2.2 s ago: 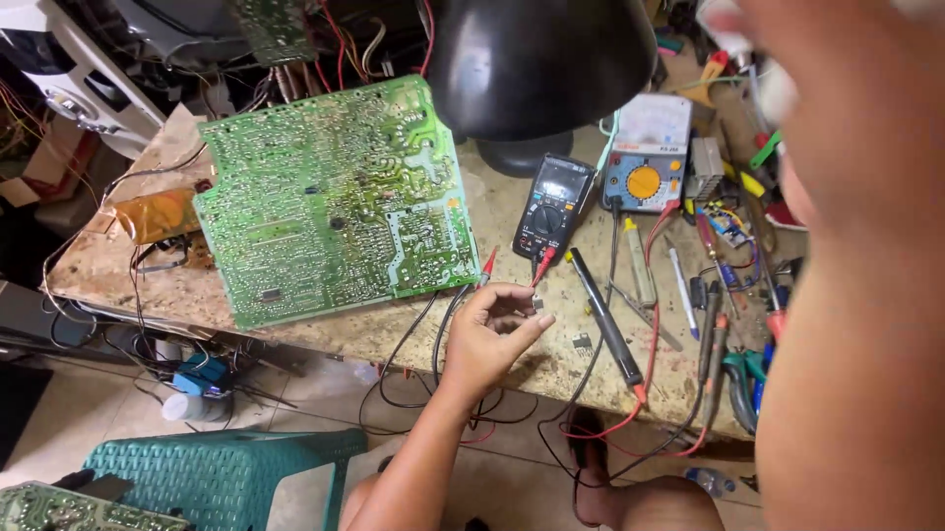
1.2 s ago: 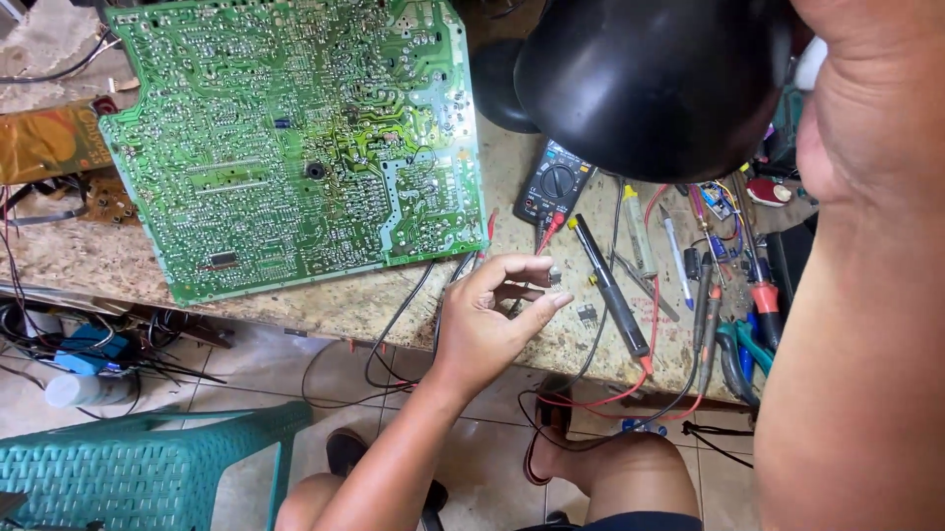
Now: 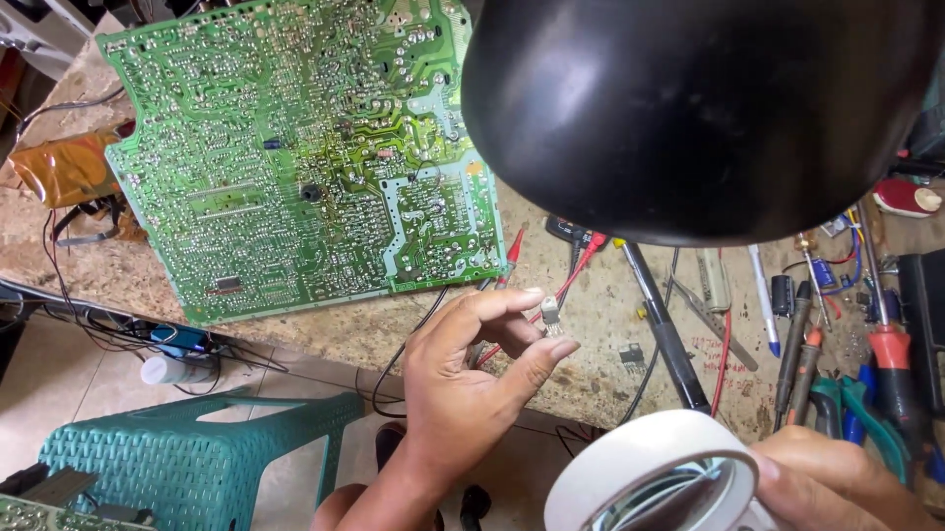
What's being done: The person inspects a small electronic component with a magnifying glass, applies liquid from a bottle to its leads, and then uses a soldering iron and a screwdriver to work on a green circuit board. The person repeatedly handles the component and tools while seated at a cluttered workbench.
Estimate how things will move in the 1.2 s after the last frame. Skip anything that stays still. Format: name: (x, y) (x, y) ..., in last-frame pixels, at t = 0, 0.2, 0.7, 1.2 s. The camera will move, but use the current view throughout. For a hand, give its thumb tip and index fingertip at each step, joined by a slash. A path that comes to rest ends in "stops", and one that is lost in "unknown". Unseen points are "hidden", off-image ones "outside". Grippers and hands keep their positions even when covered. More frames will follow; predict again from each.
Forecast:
right hand: outside/(736, 452) (756, 490)/(731, 514) (774, 518)/(739, 465) (776, 529)/(743, 463)

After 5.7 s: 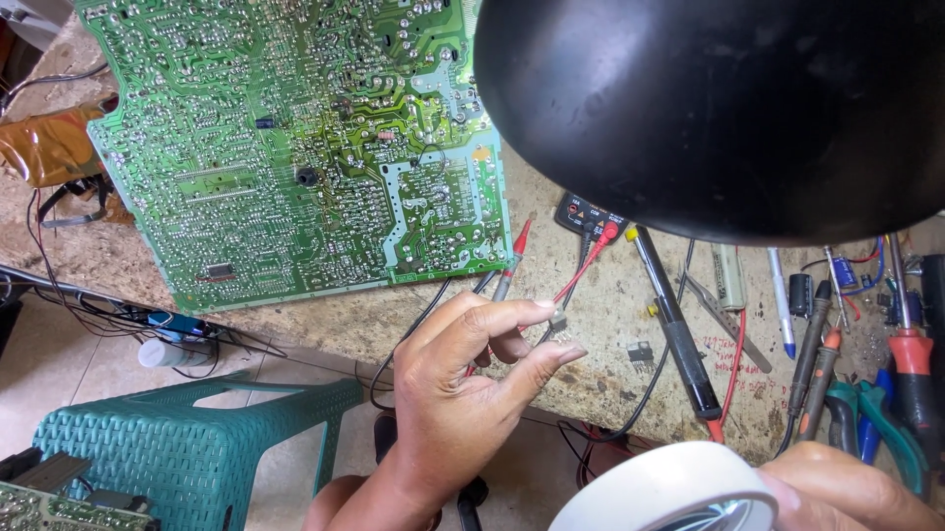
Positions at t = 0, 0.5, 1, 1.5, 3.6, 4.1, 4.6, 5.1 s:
small black transistor: (558, 323) (561, 324) (565, 325) (590, 373) hidden hidden hidden (572, 379)
left hand: (577, 344)/(546, 311) (580, 343)/(549, 311) (585, 348)/(553, 313) (603, 394)/(581, 357) unknown

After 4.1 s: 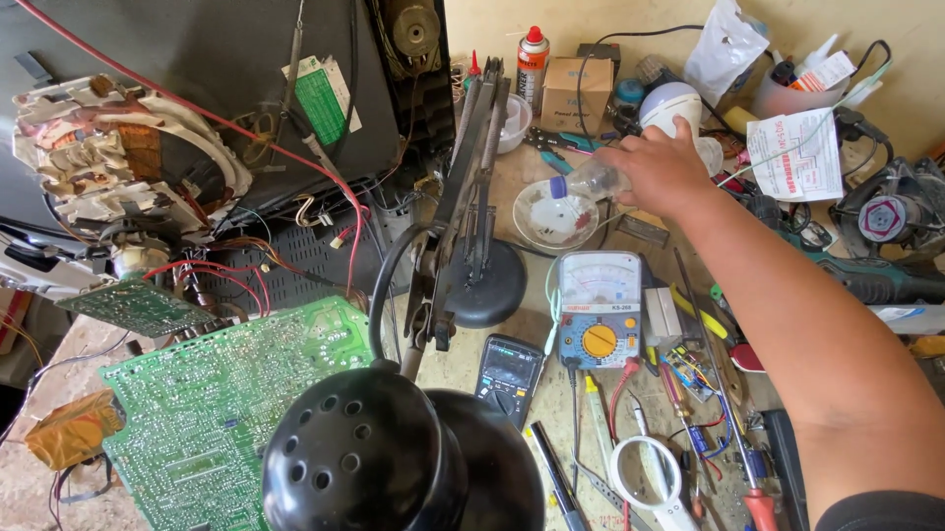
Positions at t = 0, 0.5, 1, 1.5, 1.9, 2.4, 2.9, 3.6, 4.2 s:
clear plastic bottle with blue cap: (608, 177) (620, 175) (709, 513) outside outside outside outside outside outside
right hand: (620, 197)/(603, 158) (612, 211)/(621, 142) outside/(678, 439) outside outside outside outside outside outside

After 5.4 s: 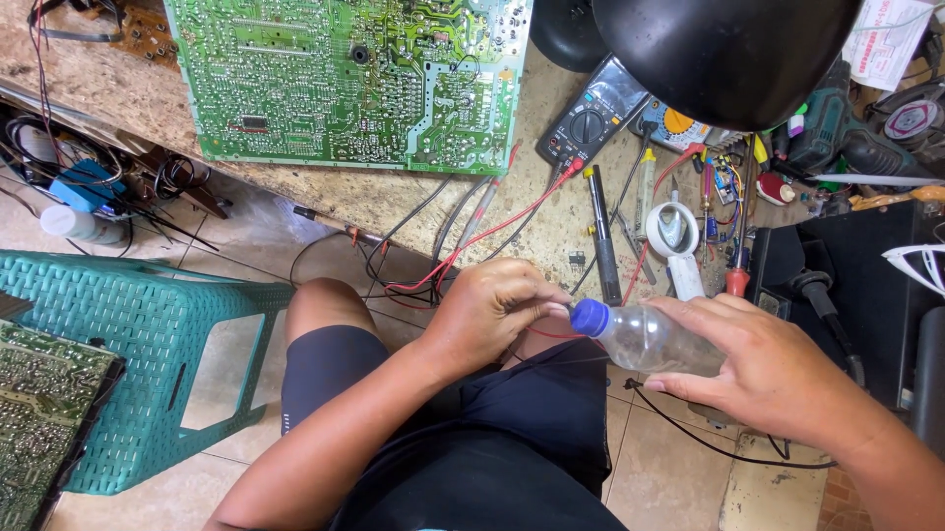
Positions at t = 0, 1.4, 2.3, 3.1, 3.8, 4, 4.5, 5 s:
small black transistor: (571, 304) (576, 304) (574, 291) (574, 294) (543, 287) (542, 282) (540, 269) (530, 272)
clear plastic bottle with blue cap: (657, 341) (659, 336) (658, 328) (661, 340) outside outside outside hidden
left hand: (561, 308)/(569, 299) (570, 311)/(574, 302) (568, 297)/(572, 284) (567, 297)/(570, 286) (538, 289)/(540, 278) unknown
right hand: (653, 385)/(643, 309) (655, 381)/(647, 302) (648, 374)/(639, 287) (649, 381)/(643, 296) outside outside outside (566, 313)/(562, 269)

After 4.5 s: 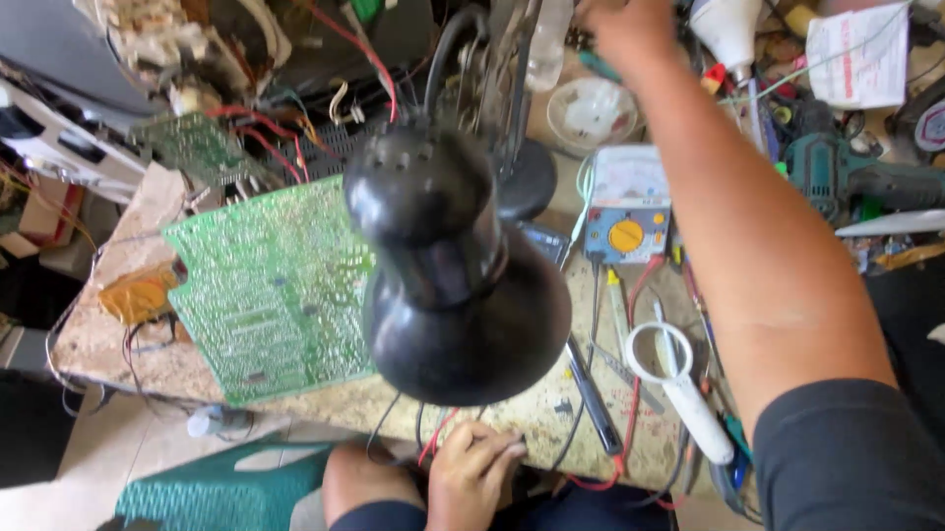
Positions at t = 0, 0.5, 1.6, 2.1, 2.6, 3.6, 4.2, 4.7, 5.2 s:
right hand: (578, 43)/(603, 11) (548, 490)/(535, 439) (546, 489)/(522, 442) (538, 493)/(506, 443) (545, 490)/(513, 441) (545, 494)/(535, 453) (555, 478)/(530, 448) (544, 464)/(514, 441) (686, 422)/(688, 406)

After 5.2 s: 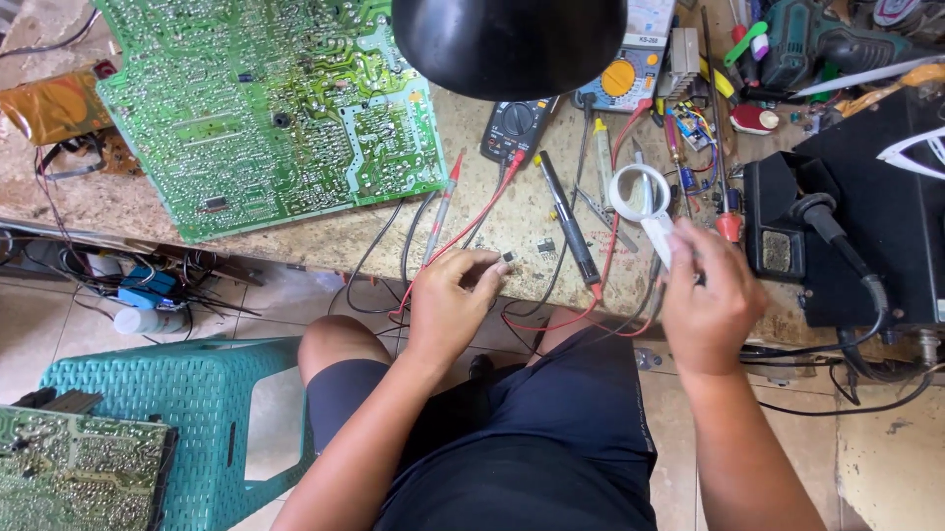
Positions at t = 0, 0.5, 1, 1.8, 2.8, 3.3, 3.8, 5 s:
small black transistor: (506, 257) (508, 241) (502, 235) (479, 229) (527, 283) (525, 290) (507, 253) (505, 241)
white magnifying glass: (648, 208) (654, 203) (544, 306) (591, 378) (626, 242) (619, 228) (610, 204) (599, 402)
left hand: (505, 270)/(501, 261) (503, 252)/(498, 246) (494, 250)/(484, 240) (482, 257)/(457, 256) (528, 310)/(524, 286) (520, 311)/(524, 289) (499, 269)/(503, 238) (501, 255)/(505, 228)
right hand: (667, 238)/(672, 221) (649, 235)/(684, 222) (551, 350)/(578, 295) (610, 427)/(632, 329) (534, 291)/(578, 268) (534, 275)/(574, 258) (570, 250)/(591, 234) (633, 460)/(640, 327)

